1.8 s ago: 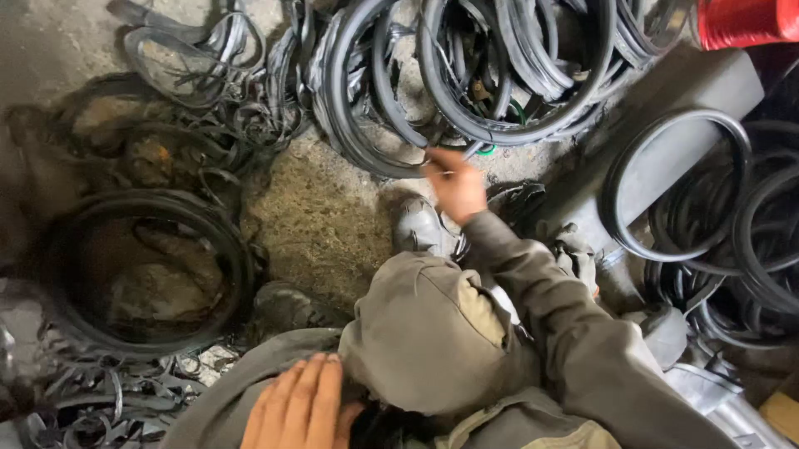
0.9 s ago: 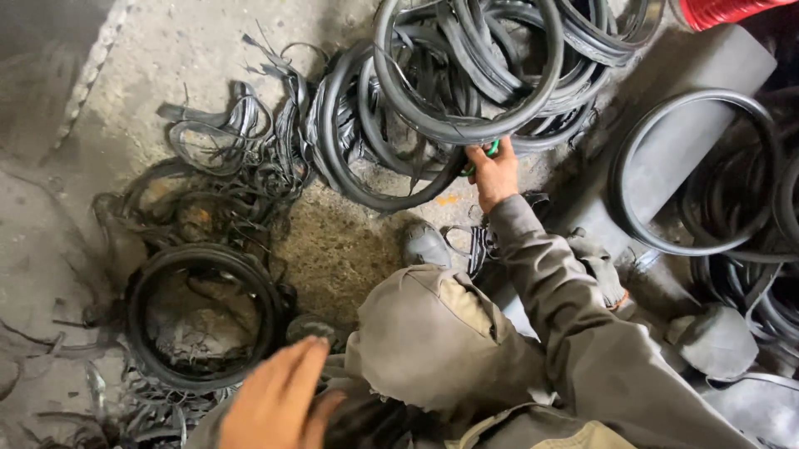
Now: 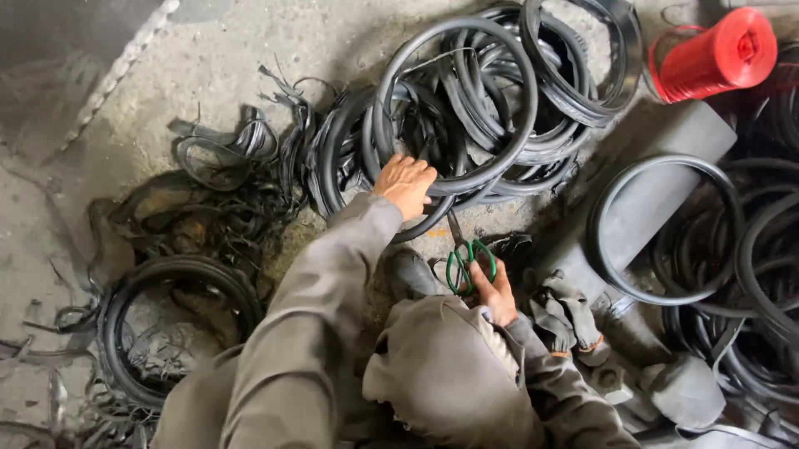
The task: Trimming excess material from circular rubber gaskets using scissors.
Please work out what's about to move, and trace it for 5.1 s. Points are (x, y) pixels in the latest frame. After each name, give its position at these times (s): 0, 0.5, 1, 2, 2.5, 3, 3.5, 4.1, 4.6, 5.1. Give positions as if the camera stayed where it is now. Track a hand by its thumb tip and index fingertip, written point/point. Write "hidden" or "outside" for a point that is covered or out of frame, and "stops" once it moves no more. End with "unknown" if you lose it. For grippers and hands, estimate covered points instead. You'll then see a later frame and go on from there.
green-handled scissors: (466, 253) (470, 255) (465, 255) (459, 198) (444, 202) (470, 178) (625, 140) (273, 387) (300, 399) (447, 156)
black rubber gasket: (454, 106) (363, 141) (215, 264) (186, 342) (184, 361) stops
black rubber gasket: (427, 143) (427, 143) (427, 143) (437, 154) (442, 116) (455, 130) (486, 185) (279, 215) (153, 240) (183, 220)
black rubber gasket with ragged edge: (390, 160) (390, 160) (390, 160) (390, 160) (367, 176) (367, 170) (368, 151) (321, 231) stops
left hand: (428, 201)/(427, 181) (284, 200)/(301, 172) (139, 344)/(146, 314) (195, 422)/(161, 403) (217, 390)/(188, 366) (206, 389)/(172, 365) (137, 382)/(88, 342) (99, 203)/(181, 200) outside outside
right hand: (475, 268)/(478, 256) (500, 248)/(458, 253) (507, 246)/(463, 245) (448, 215)/(466, 194) (438, 223)/(449, 186) (480, 203)/(496, 158) (584, 183)/(592, 130) (325, 350)/(266, 312) (302, 372)/(269, 320) (420, 168)/(441, 135)

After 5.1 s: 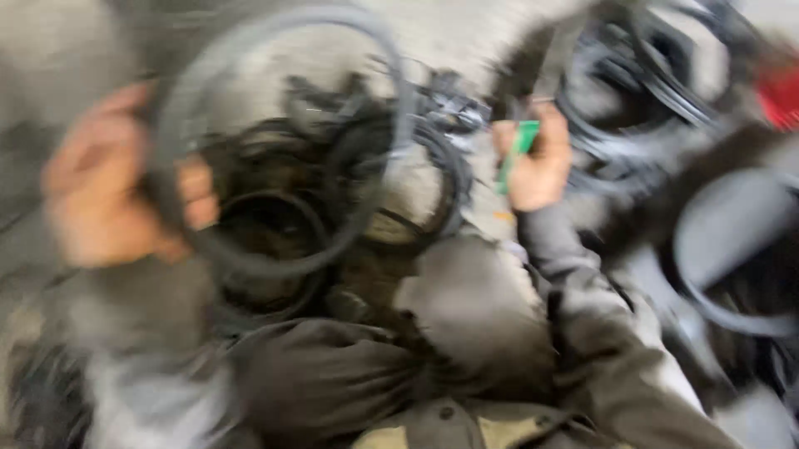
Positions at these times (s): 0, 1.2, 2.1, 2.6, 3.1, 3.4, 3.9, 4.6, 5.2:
green-handled scissors: (531, 118) (555, 125) (506, 109) (471, 86) (523, 79) (534, 76) (505, 134) (397, 193) (378, 224)
black rubber gasket: (285, 140) (289, 178) (389, 137) (258, 185) (397, 164) (381, 111) (325, 150) (300, 195) (298, 204)
black rubber gasket with ragged edge: (397, 181) (472, 162) (497, 160) stops
left hand: (111, 126)/(136, 97) (204, 179)/(215, 157) (175, 159)/(240, 161) (3, 320)/(115, 248) (388, 255)/(389, 232) (311, 133)/(288, 125) (179, 143)/(152, 136) (202, 185)/(207, 163) (266, 220)/(293, 211)
right hand: (500, 131)/(528, 103) (532, 140)/(567, 117) (452, 32)/(436, 40) (453, 74)/(419, 50) (480, 71)/(491, 61) (506, 66)/(526, 57) (455, 151)/(469, 101) (368, 226)/(349, 174) (366, 252)/(361, 218)

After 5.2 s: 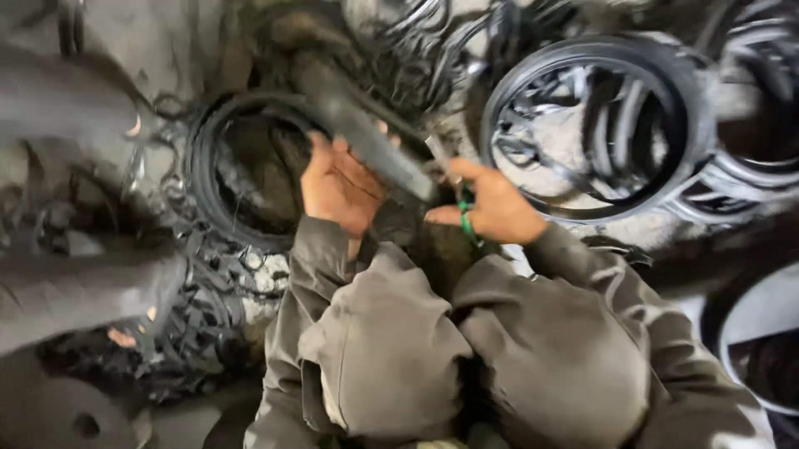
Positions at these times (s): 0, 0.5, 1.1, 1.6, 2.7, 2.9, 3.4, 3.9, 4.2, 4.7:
green-handled scissors: (457, 190) (514, 173) (482, 185) (464, 186) (469, 185) (469, 186) (468, 187) (466, 183) stops
black rubber gasket: (368, 131) (350, 118) (358, 125) (368, 123) (391, 123) (392, 124) (392, 123) (395, 122) (393, 122) (404, 124)
left hand: (324, 137)/(356, 134) (322, 133)/(358, 110) (329, 137)/(348, 117) (339, 152)/(362, 123) (390, 162)/(411, 139) (394, 164)/(413, 142) (398, 167)/(416, 145) (410, 171)/(425, 150) (408, 171)/(424, 149) (442, 199)/(451, 178)
right hand: (433, 218)/(437, 173) (486, 199)/(509, 146) (485, 216)/(482, 167) (470, 215)/(464, 170) (472, 215)/(471, 168) (472, 218)/(472, 171) (472, 220)/(472, 173) (469, 215)/(468, 169) stops

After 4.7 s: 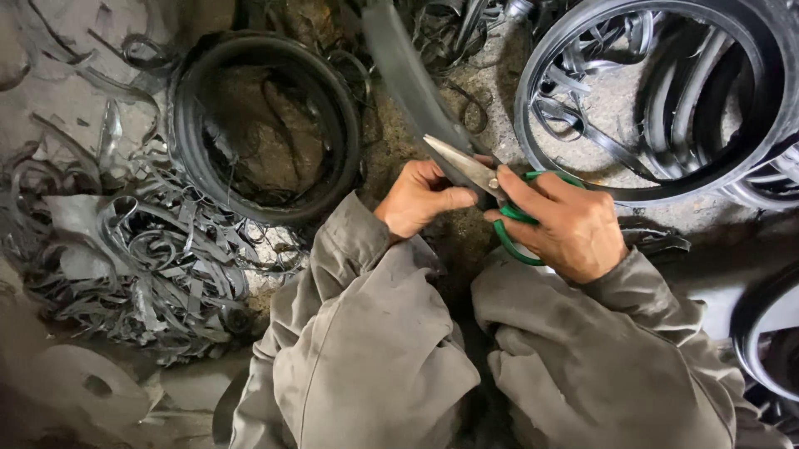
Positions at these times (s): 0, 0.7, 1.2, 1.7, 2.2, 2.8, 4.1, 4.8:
green-handled scissors: (494, 185) (530, 211) (524, 212) (516, 202) (517, 206) (520, 204) (546, 198) (526, 202)
black rubber gasket: (424, 97) (440, 131) (442, 129) (446, 127) (445, 126) (444, 121) (451, 128) (456, 132)
left hand: (466, 194)/(478, 166) (372, 130)/(408, 99) (386, 136)/(417, 107) (405, 144)/(433, 116) (405, 143)/(433, 115) (415, 143)/(440, 114) (436, 157)/(459, 123) (461, 182)/(480, 156)
right hand: (495, 222)/(503, 171) (540, 248)/(540, 194) (527, 250)/(530, 194) (520, 241)/(526, 186) (521, 243)/(526, 190) (519, 242)/(527, 188) (538, 231)/(557, 175) (524, 240)/(534, 187)

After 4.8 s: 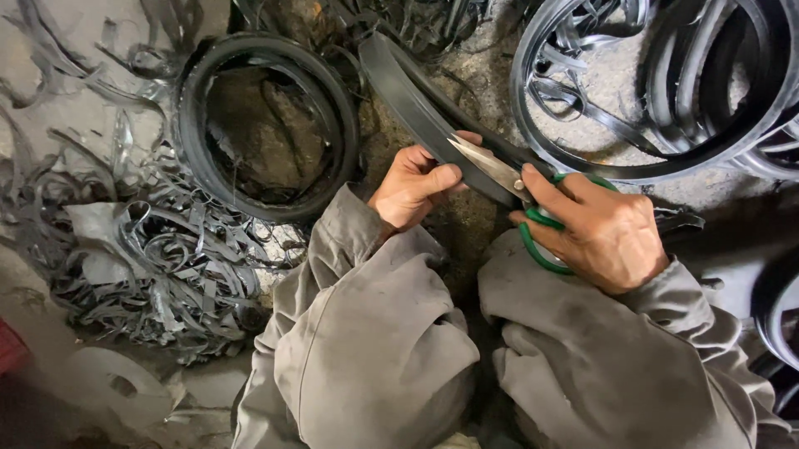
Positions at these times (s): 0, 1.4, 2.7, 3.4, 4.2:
green-handled scissors: (519, 186) (494, 195) (484, 182) (481, 179) (477, 169)
black rubber gasket: (444, 120) (388, 94) (384, 83) (391, 85) (401, 78)
left hand: (453, 170)/(472, 142) (347, 132)/(373, 95) (360, 132)/(383, 89) (392, 143)/(415, 104) (433, 163)/(451, 131)
right hand: (520, 226)/(526, 169) (505, 236)/(501, 170) (493, 219)/(490, 172) (487, 218)/(486, 169) (481, 208)/(484, 159)

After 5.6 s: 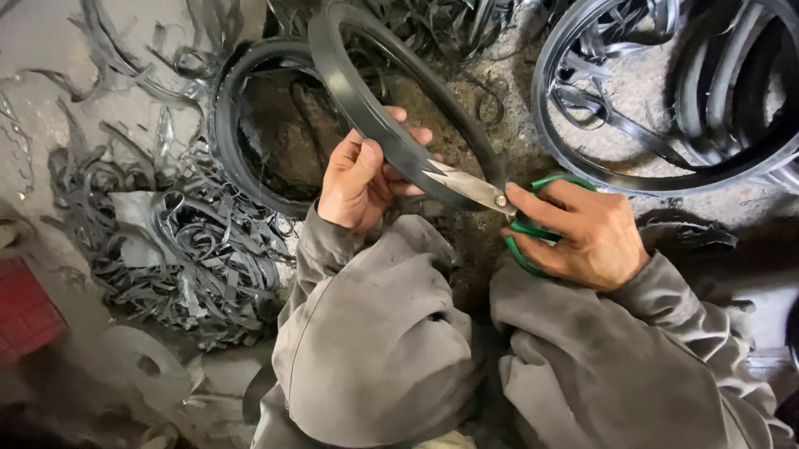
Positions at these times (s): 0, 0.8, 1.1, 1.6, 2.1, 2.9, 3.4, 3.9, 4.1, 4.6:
green-handled scissors: (502, 201) (491, 198) (489, 196) (487, 192) (487, 188) (502, 207) (500, 207) (493, 205) (493, 200) (487, 190)
black rubber gasket: (407, 106) (405, 101) (408, 101) (415, 103) (420, 101) (422, 124) (428, 117) (428, 114) (429, 109) (434, 108)
left hand: (368, 142)/(396, 114) (374, 147)/(400, 121) (385, 150)/(408, 125) (403, 154)/(425, 131) (413, 155)/(436, 133) (378, 152)/(404, 126) (393, 158)/(416, 132) (397, 161)/(421, 134) (403, 158)/(424, 133) (418, 160)/(438, 139)
right hand: (514, 233)/(508, 187) (502, 234)/(497, 187) (500, 232)/(495, 185) (492, 228)/(493, 182) (492, 225)/(493, 176) (512, 240)/(509, 194) (509, 243)/(505, 195) (503, 241)/(501, 191) (502, 237)/(500, 189) (492, 229)/(494, 180)

